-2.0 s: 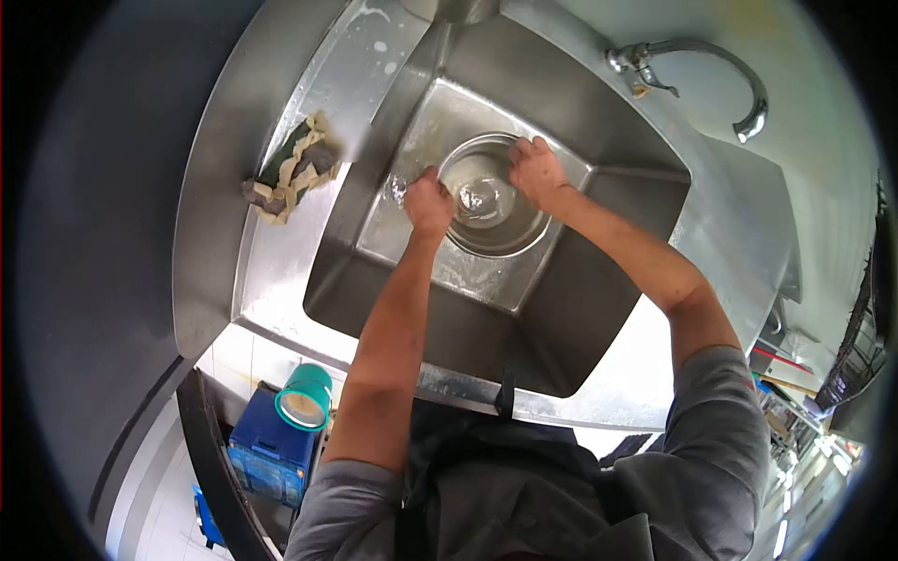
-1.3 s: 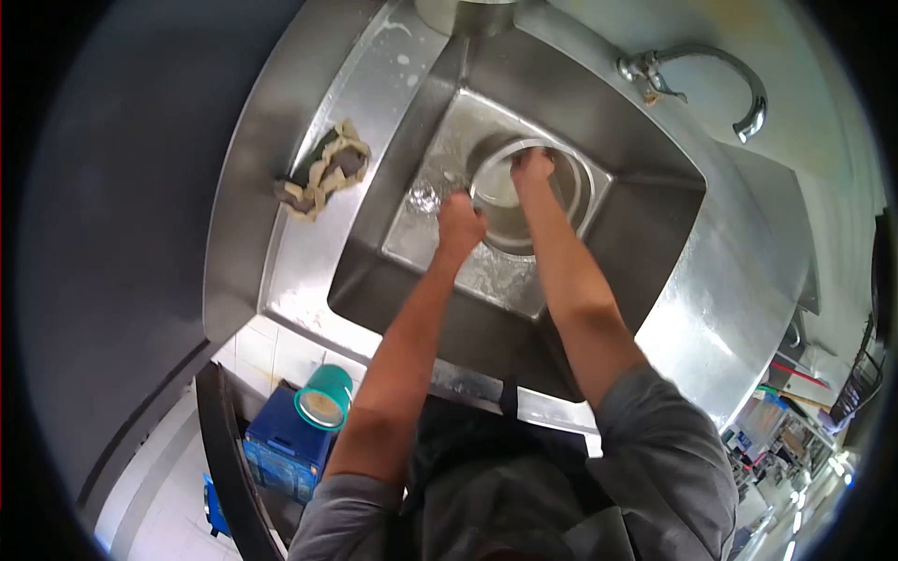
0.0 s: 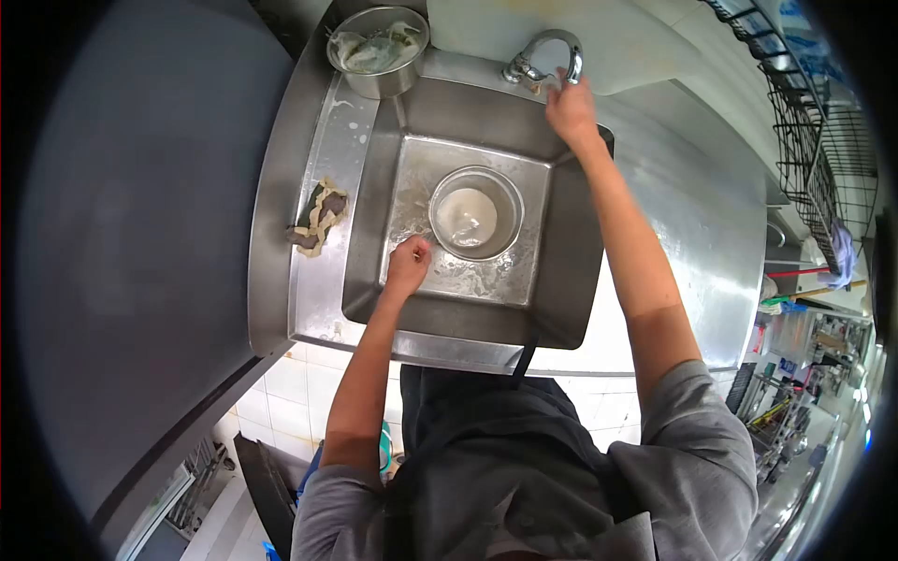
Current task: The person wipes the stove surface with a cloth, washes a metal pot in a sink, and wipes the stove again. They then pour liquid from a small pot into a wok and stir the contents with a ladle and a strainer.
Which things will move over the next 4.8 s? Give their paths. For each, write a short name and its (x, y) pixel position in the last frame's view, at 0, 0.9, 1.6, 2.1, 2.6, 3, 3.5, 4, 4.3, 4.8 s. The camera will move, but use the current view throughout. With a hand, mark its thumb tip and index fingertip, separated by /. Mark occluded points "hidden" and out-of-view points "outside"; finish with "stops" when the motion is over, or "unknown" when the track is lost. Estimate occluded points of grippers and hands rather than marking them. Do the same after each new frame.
deep stainless steel pot: (476, 213) (476, 213) (475, 181) (454, 183) (480, 194) (501, 186) (503, 174) (508, 177) (534, 173) (535, 182)
left hand: (429, 250)/(427, 246) (533, 112)/(528, 114) (493, 191)/(488, 195) (424, 218)/(435, 209) (438, 194)/(436, 196) (499, 240)/(505, 234) (487, 228)/(484, 220) (467, 204)/(455, 209) (490, 197)/(476, 199) (487, 200)/(474, 206)
right hand: (538, 88)/(545, 85) (545, 122)/(538, 119) (523, 152)/(512, 149) (534, 130)/(522, 126) (523, 121)/(515, 115) (528, 130)/(520, 130) (557, 167)/(561, 166) (525, 168)/(521, 160) (487, 150)/(482, 152) (471, 174)/(469, 172)

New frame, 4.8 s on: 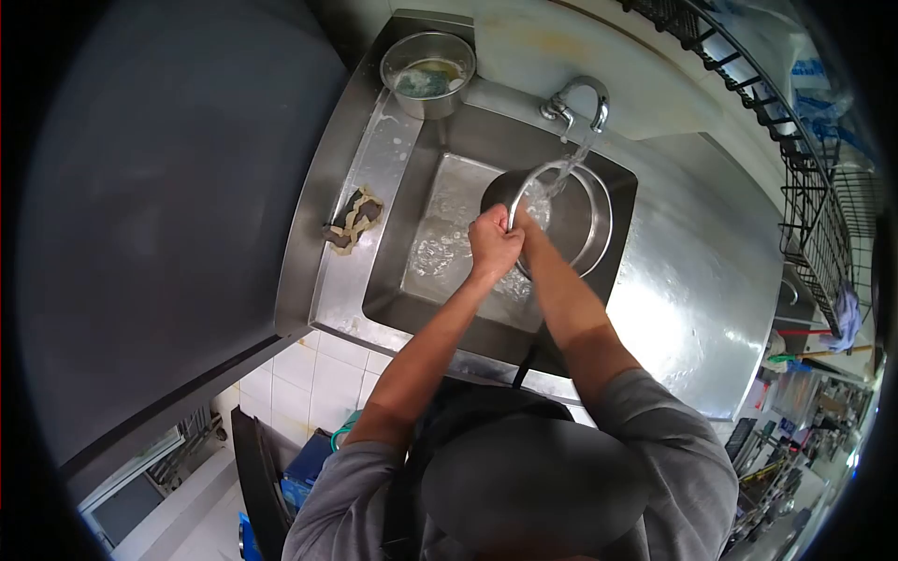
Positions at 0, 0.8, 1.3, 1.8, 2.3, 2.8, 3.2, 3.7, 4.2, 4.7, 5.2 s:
deep stainless steel pot: (553, 219) (547, 233) (539, 212) (539, 205) (533, 217) (504, 255) (501, 299) (482, 263) (552, 243) (529, 212) (509, 202)
left hand: (508, 229)/(495, 233) (565, 173)/(562, 170) (542, 254)/(534, 247) (489, 224)/(482, 226) (497, 226)/(485, 234) (463, 261)/(461, 263) (433, 286)/(438, 292) (400, 277)/(407, 273) (522, 257)/(513, 244) (487, 222)/(478, 225) (478, 224)/(466, 231)
right hand: (500, 201)/(498, 199) (587, 225)/(581, 238) (586, 228)/(576, 227) (502, 231)/(500, 233) (500, 218)/(500, 209) (529, 314)/(541, 295) (450, 271)/(481, 252) (483, 185)/(495, 204) (534, 202)/(534, 218) (547, 173)/(543, 171) (559, 197)/(551, 195)

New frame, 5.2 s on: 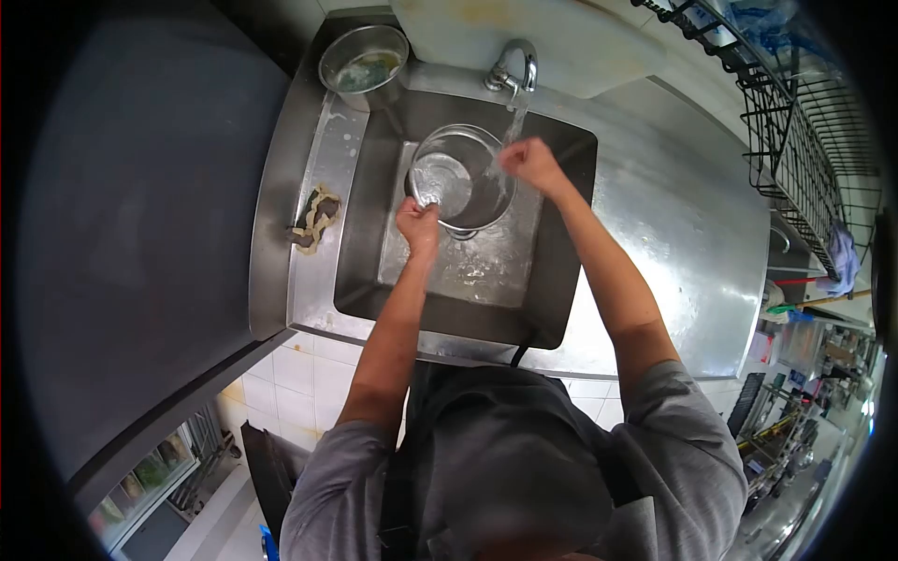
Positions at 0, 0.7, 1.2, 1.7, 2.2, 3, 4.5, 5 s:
deep stainless steel pot: (460, 178) (530, 245) (648, 238) (701, 270) (694, 266) stops
green and brown scouring cloth: (316, 219) (316, 219) (316, 219) (319, 220) (422, 208) (508, 131) (462, 185) (429, 242)
left hand: (433, 205)/(420, 213) (510, 106)/(510, 106) (511, 101)/(513, 93) (320, 234)/(312, 208) (413, 204)/(414, 189) (501, 126)/(504, 134) (453, 134)/(462, 141) (420, 241)/(425, 219)
right hand: (510, 165)/(502, 165) (613, 232)/(600, 248) (684, 293)/(672, 277) (689, 295)/(695, 307) (541, 114)/(545, 100) (518, 139)/(524, 128) (461, 196)/(462, 182) (485, 217)/(485, 207)

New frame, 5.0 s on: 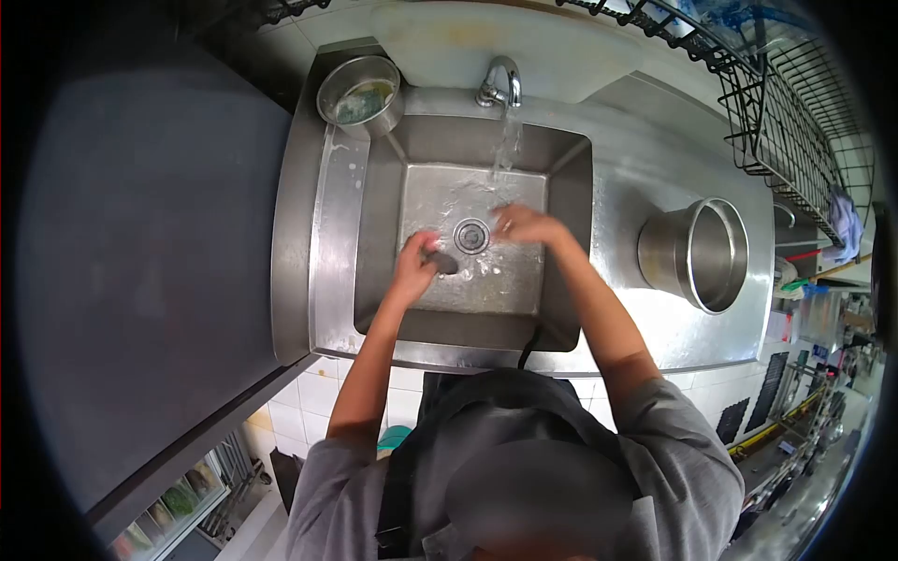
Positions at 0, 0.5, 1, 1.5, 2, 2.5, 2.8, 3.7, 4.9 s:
deep stainless steel pot: (696, 255) (696, 255) (696, 255) (696, 255) (695, 254) (799, 349) (752, 445) outside outside
green and brown scouring cloth: (439, 259) (399, 322) (452, 319) (647, 453) (621, 519) (586, 530) (624, 551) outside outside
left hand: (431, 260)/(433, 238) (396, 322)/(390, 309) (439, 304)/(435, 292) (636, 367)/(642, 338) (682, 237)/(675, 245) (789, 355)/(785, 349) (753, 436)/(754, 429) (650, 544)/(653, 541) (677, 486)/(677, 477)
right hand: (490, 230)/(490, 221) (514, 95)/(502, 99) (481, 287)/(476, 252) (630, 439)/(631, 430) (607, 506)/(605, 508) (574, 524)/(571, 526) (607, 547)/(609, 544) outside outside

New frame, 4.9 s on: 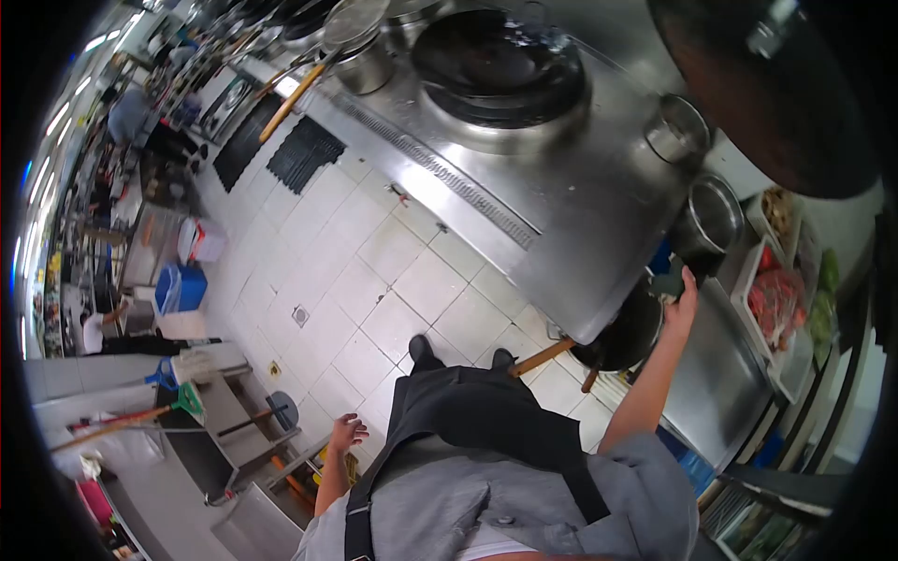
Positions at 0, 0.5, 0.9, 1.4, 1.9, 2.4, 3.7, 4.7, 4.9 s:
green and brown scouring cloth: (668, 280) (426, 255) (255, 192) (192, 160) (206, 121) (209, 78) (210, 44) (229, 56) (220, 57)
left hand: (359, 421)/(357, 414) (308, 381)/(308, 375) (260, 309)/(261, 304) (290, 363)/(291, 359) (220, 271)/(222, 270) (185, 145)/(188, 146) (209, 102)/(213, 102) (195, 162)/(197, 165) (188, 154)/(190, 156)
right hand: (684, 268)/(681, 261) (447, 246)/(460, 210) (274, 188)/(268, 173) (204, 159)/(205, 155) (217, 120)/(221, 117) (220, 76)/(223, 75) (216, 56)/(218, 50) (235, 60)/(237, 55) (213, 76)/(216, 76)

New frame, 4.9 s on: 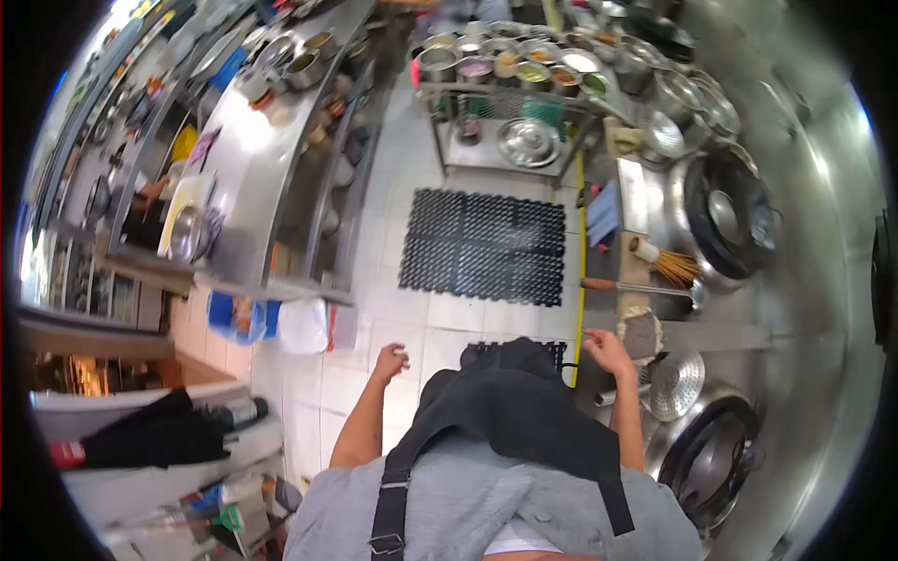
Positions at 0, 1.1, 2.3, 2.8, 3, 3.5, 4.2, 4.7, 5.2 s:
left hand: (407, 357)/(406, 348) (327, 356)/(328, 353) (125, 273)/(121, 277) (236, 120)/(235, 116) (258, 84)/(259, 77) (321, 91)/(330, 85) (422, 107)/(430, 104) (519, 121)/(524, 123) (545, 173)/(546, 177)
right hand: (591, 342)/(592, 332) (493, 233)/(495, 239) (433, 163)/(435, 170) (441, 164)/(440, 169) (441, 168)/(438, 173) (454, 226)/(453, 231) (520, 230)/(517, 233) (558, 204)/(555, 212) (590, 202)/(585, 207)

